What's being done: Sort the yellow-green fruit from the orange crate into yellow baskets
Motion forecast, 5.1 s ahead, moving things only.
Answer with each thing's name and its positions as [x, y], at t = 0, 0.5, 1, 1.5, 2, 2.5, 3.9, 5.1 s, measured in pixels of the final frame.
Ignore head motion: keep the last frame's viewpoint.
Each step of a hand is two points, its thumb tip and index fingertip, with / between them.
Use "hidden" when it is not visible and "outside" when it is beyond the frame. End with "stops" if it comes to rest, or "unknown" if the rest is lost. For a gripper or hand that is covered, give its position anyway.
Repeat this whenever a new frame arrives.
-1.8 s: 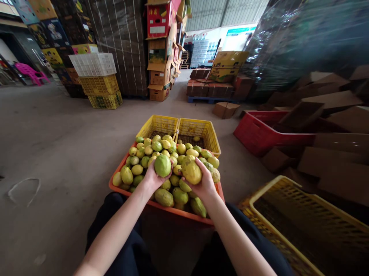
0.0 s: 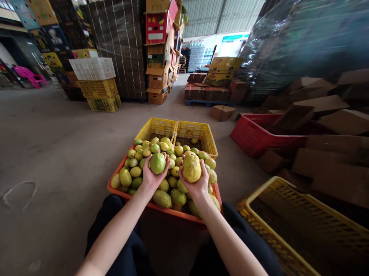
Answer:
small green lemon: [157, 163] [164, 192] [164, 160] [165, 130] hidden hidden hidden hidden
large bumpy yellow lemon: [191, 168] [214, 164] [216, 164] [199, 168] [199, 152] [198, 141] stops
rough yellow-green lemon: hidden hidden hidden hidden hidden hidden [220, 171] [205, 173]
ribbed yellow lemon: hidden [162, 170] [162, 170] [162, 170] [162, 170] [162, 170] [162, 170] [172, 163]
left hand: [154, 155]/[158, 149] [166, 179]/[168, 178] unknown
right hand: [198, 159]/[190, 154] [225, 154]/[217, 150] [231, 154]/[224, 150] [207, 157]/[205, 156] [199, 138]/[198, 142] [171, 152]/[171, 150] [223, 160]/[217, 157] [204, 160]/[204, 161]

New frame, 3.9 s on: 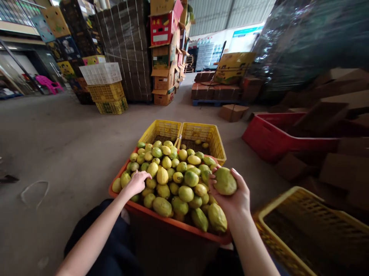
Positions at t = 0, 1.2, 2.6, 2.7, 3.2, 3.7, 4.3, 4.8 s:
rough yellow-green lemon: [225, 181] [207, 182] [196, 190] [195, 190] [194, 190] [193, 190] [186, 182] [186, 182]
ribbed yellow lemon: [163, 176] [172, 170] [171, 182] [171, 183] [168, 185] [167, 186] [165, 178] [166, 177]
left hand: [140, 182]/[153, 181] [174, 168]/[175, 166] [166, 169]/[175, 173] [168, 171]/[175, 172] [170, 173]/[174, 176] [170, 173]/[172, 176] [161, 166]/[168, 169] [162, 167]/[171, 172]
right hand: [228, 168]/[222, 165] [206, 168]/[206, 169] [195, 175]/[191, 177] [195, 175]/[190, 177] [193, 175]/[189, 178] [193, 175]/[188, 178] [188, 175]/[188, 174] [187, 173]/[183, 175]

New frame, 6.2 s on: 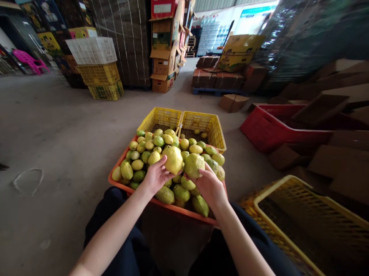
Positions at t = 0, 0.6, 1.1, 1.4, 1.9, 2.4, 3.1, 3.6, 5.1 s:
rough yellow-green lemon: [194, 166] [198, 172] [198, 175] [196, 175] [196, 176] [200, 178] [196, 178] [193, 172] [166, 172]
ribbed yellow lemon: [172, 159] [166, 164] [168, 167] [165, 167] [166, 166] [167, 168] [165, 172] [167, 176] [185, 177]
left hand: [168, 156]/[171, 153] [159, 153]/[175, 157] [162, 154]/[173, 156] [160, 156]/[172, 155] [163, 155]/[171, 158] [161, 156]/[171, 156] [161, 159]/[172, 160] [162, 161]/[175, 158] [159, 156]/[166, 166]
right hand: [197, 168]/[198, 162] [199, 160]/[199, 162] [197, 161]/[196, 163] [196, 163]/[196, 164] [196, 164]/[196, 165] [202, 164]/[200, 166] [196, 164]/[198, 166] [196, 162]/[193, 161] [178, 182]/[187, 167]

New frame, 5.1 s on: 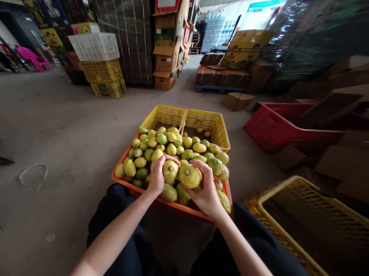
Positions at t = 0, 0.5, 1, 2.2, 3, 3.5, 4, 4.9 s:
rough yellow-green lemon: [170, 170] [170, 170] [169, 170] [164, 164] stops
ribbed yellow lemon: [190, 176] [188, 177] [188, 177] [193, 170] [196, 178] [196, 177] [200, 178] [200, 181]
right hand: [182, 181]/[192, 166] [181, 182]/[190, 167] [182, 182]/[190, 167] [189, 174]/[197, 164] [199, 166]/[198, 166] [198, 165]/[196, 166] [204, 169]/[202, 169] [202, 171]/[196, 167]

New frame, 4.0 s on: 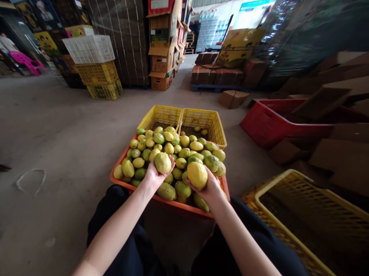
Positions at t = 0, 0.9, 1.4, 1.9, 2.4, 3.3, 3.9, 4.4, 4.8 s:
rough yellow-green lemon: [163, 163] [162, 164] [162, 164] [165, 162] [166, 162] [164, 159] [174, 158] [171, 154] [167, 157]
ribbed yellow lemon: [197, 175] [197, 178] [199, 178] [192, 170] [195, 168] [193, 165] [199, 161] [197, 162] [199, 168]
left hand: [158, 155]/[164, 151] [158, 159]/[163, 153] [158, 157]/[165, 155] [160, 156]/[170, 156] [159, 156]/[167, 156] [164, 150]/[161, 151] [183, 164]/[173, 151] [164, 150]/[168, 144] [163, 152]/[171, 152]
right hand: [201, 166]/[198, 166] [199, 168]/[193, 164] [202, 170]/[197, 164] [197, 164]/[190, 161] [200, 165]/[192, 161] [196, 159]/[198, 160] [189, 166]/[207, 158] [205, 161]/[208, 158] [201, 157]/[198, 157]

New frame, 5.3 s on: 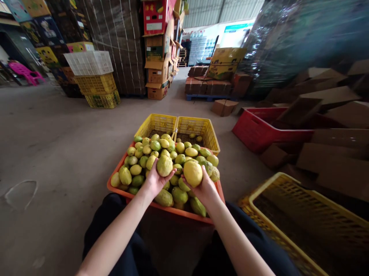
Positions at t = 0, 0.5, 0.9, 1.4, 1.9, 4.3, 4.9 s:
ribbed yellow lemon: [193, 172] [193, 173] [193, 174] [194, 171] [194, 170] [209, 170] [193, 156]
left hand: [157, 158]/[167, 157] [159, 159]/[168, 157] [160, 158]/[168, 159] [158, 160]/[168, 159] [166, 158]/[163, 155] [151, 142]/[153, 140] [148, 167]/[146, 171]
right hand: [197, 162]/[193, 164] [197, 163]/[194, 164] [191, 164]/[192, 165] [197, 165]/[190, 163] [195, 163]/[200, 162] [214, 159]/[209, 157] [193, 147]/[193, 147]

